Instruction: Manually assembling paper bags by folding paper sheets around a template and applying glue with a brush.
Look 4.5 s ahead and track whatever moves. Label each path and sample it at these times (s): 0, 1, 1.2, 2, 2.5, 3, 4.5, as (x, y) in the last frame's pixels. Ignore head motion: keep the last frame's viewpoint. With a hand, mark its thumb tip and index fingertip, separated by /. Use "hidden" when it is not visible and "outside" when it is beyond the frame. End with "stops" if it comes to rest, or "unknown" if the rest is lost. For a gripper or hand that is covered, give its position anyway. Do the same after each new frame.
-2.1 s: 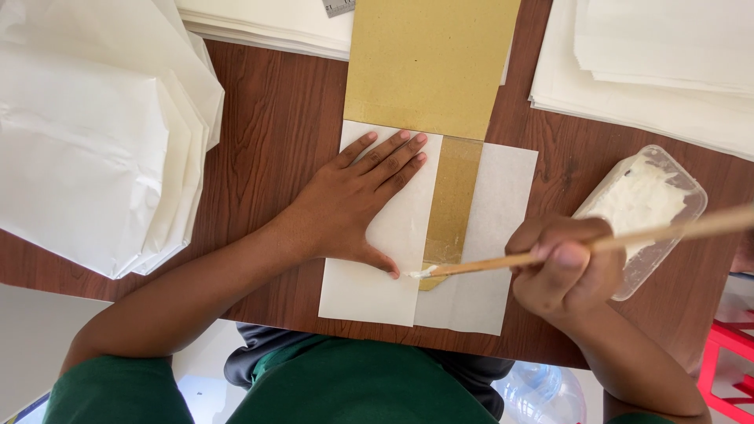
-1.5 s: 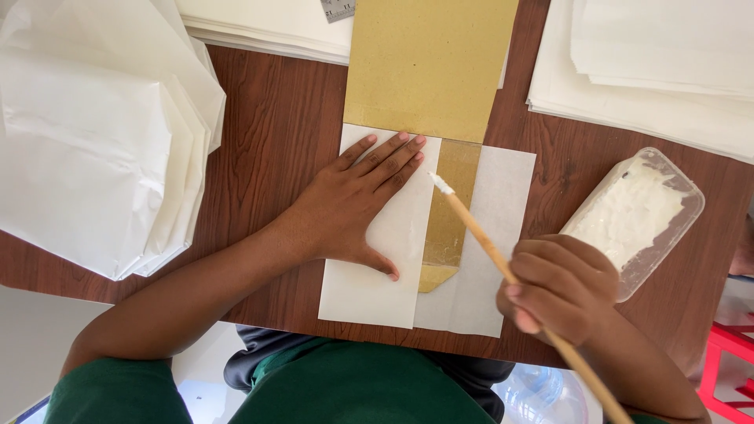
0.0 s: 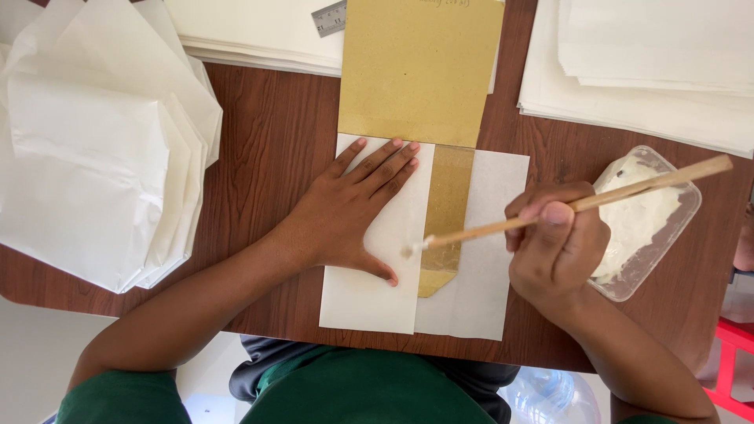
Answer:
wooden glue brush: (560, 210) (561, 203) (560, 239) (513, 262) (514, 283) (519, 290) (749, 251)
left hand: (397, 291)/(415, 159) (397, 289)/(414, 159) (398, 290)/(414, 158) (396, 290)/(414, 156) (397, 290)/(413, 157) (397, 290)/(414, 157) (405, 277)/(419, 153)
right hand: (562, 213)/(527, 216) (562, 200)/(529, 205) (559, 242)/(533, 222) (508, 276)/(504, 255) (513, 294)/(499, 278) (510, 290)/(500, 278) outside

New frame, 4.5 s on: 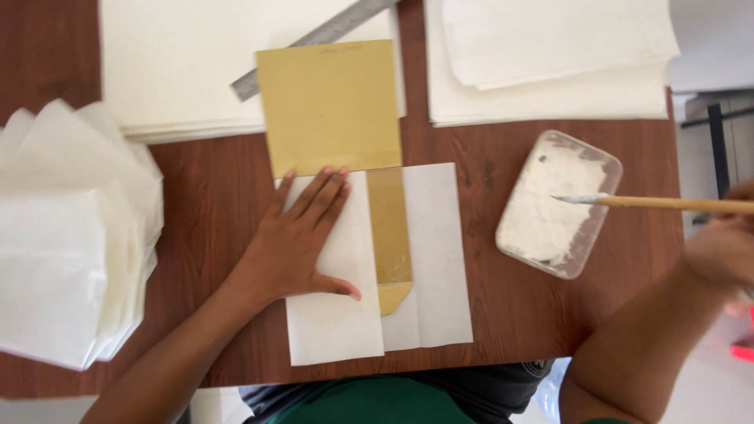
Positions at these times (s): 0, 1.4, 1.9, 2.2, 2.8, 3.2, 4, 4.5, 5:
wooden glue brush: (689, 205) outside (515, 277) (486, 279) (443, 368) (440, 384) (435, 377) (456, 355) (460, 339)
left hand: (361, 300)/(345, 183) (354, 299)/(354, 186) (358, 310)/(348, 185) (356, 311)/(345, 185) stops
right hand: outside/(726, 218) outside/(751, 180) (555, 256)/(551, 268) (516, 285)/(512, 276) (473, 385)/(494, 386) (473, 417)/(479, 389) (445, 396)/(455, 380) (493, 370)/(492, 357) (488, 353)/(488, 339)

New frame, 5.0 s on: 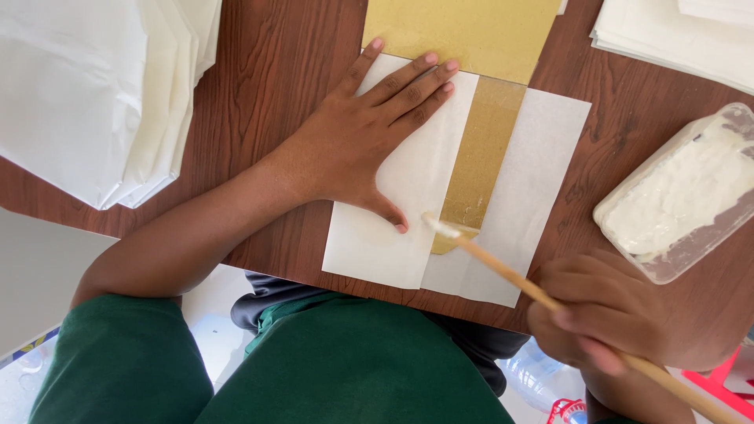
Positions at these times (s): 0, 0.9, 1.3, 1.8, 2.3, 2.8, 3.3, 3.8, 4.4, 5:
wooden glue brush: (571, 319) (584, 314) (620, 273) outside outside outside outside stops
folded white paper sheet: (448, 181) (448, 182) (452, 183) (459, 196) (452, 191) (451, 204) (434, 198) (422, 203) (410, 194) (413, 186)
left hand: (409, 239)/(452, 82) (409, 238)/(452, 82) (420, 229)/(456, 80) (438, 162)/(456, 94) (434, 148)/(453, 106) (428, 165)/(447, 108) (396, 184)/(426, 107) (396, 188)/(425, 114) (399, 186)/(429, 113) (408, 183)/(435, 99)
right hand: (602, 346)/(586, 323) (637, 366)/(589, 322) (651, 283)/(623, 277) outside outside outside (522, 270)/(542, 239) (483, 254)/(536, 224) (458, 201)/(467, 198) (444, 181)/(462, 196)

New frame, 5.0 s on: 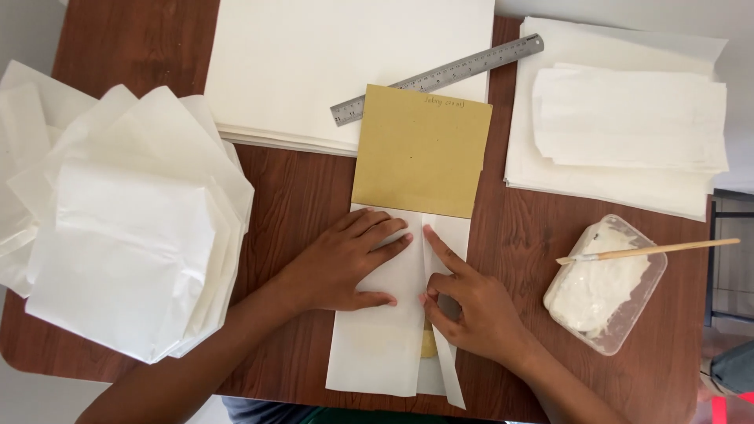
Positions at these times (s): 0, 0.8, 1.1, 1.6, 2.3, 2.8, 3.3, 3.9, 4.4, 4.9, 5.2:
left hand: (398, 302)/(409, 237) (397, 300)/(416, 238) (402, 304)/(422, 236) (399, 307)/(417, 221) (397, 311)/(417, 226) (397, 305)/(407, 222) (387, 422)/(417, 342) (375, 394)/(368, 383) (364, 375)/(378, 377) (353, 357)/(385, 340) (355, 357)/(389, 336)
right hand: (426, 297)/(442, 308) (452, 293)/(440, 276) (409, 415)/(429, 374) (427, 395)/(422, 393) (435, 333)/(438, 292) outside/(395, 395) (446, 356)/(441, 312) (424, 367)/(439, 308) (434, 363)/(449, 311) (452, 347)/(448, 334) (445, 354)/(446, 340)

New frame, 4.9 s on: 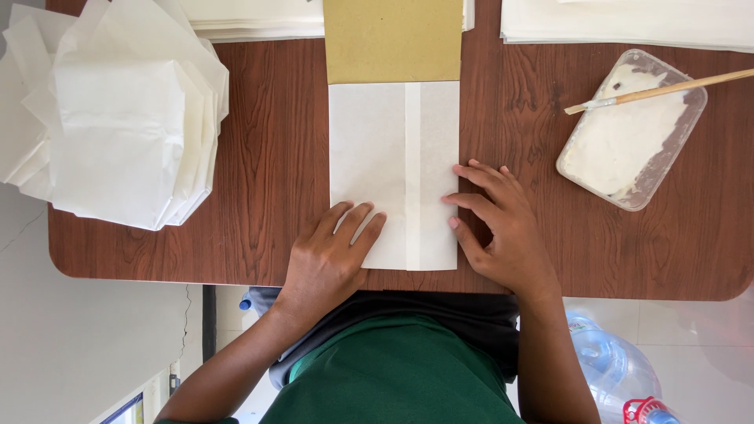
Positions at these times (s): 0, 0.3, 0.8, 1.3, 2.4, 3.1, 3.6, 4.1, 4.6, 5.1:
folded white paper sheet: (394, 177) (394, 179) (392, 197) (390, 195) (388, 169) stops
left hand: (353, 238)/(382, 217) (353, 234)/(384, 209) (377, 233)/(387, 201) (376, 208)/(378, 208) (373, 164)/(368, 175) (379, 157)/(374, 163) (377, 153)/(378, 147) (370, 164)/(373, 155) (360, 182)/(354, 174) (360, 173)/(351, 179)
right hand: (451, 217)/(445, 203) (444, 224)/(444, 210) (433, 227)/(447, 227) (422, 222)/(429, 217) (397, 166)/(406, 175) (393, 156)/(391, 157) (392, 154)/(394, 153) (394, 155)/(396, 152) (395, 156)/(400, 159) (393, 155)/(402, 164)

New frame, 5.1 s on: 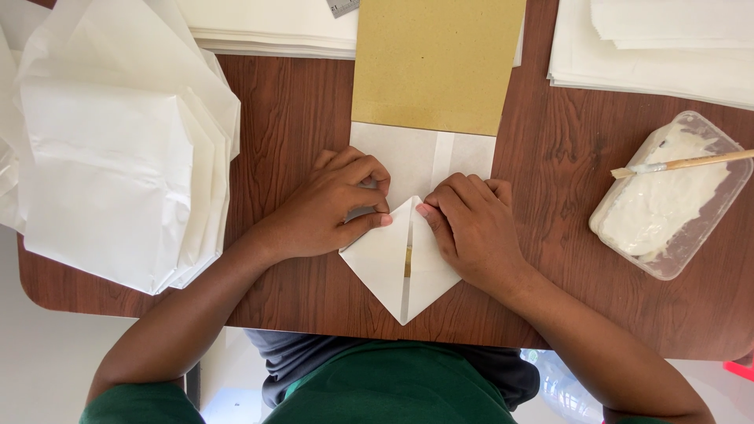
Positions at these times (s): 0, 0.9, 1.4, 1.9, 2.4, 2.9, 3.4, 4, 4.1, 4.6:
left hand: (385, 220)/(374, 224) (397, 226)/(385, 219) (394, 223)/(378, 223) (386, 227)/(373, 225) (379, 231)/(373, 230) (371, 234)/(377, 237) (385, 237)/(380, 234) (378, 244)/(373, 245) (373, 244)/(370, 247) (367, 243)/(359, 247)
right hand: (423, 203)/(431, 210) (439, 223)/(435, 221) (434, 228)/(454, 234) (432, 233)/(446, 232) (433, 233)/(438, 233) (437, 237)/(432, 246) (413, 243)/(427, 247) (417, 245)/(408, 230) (419, 248)/(410, 232) (424, 247)/(415, 237)

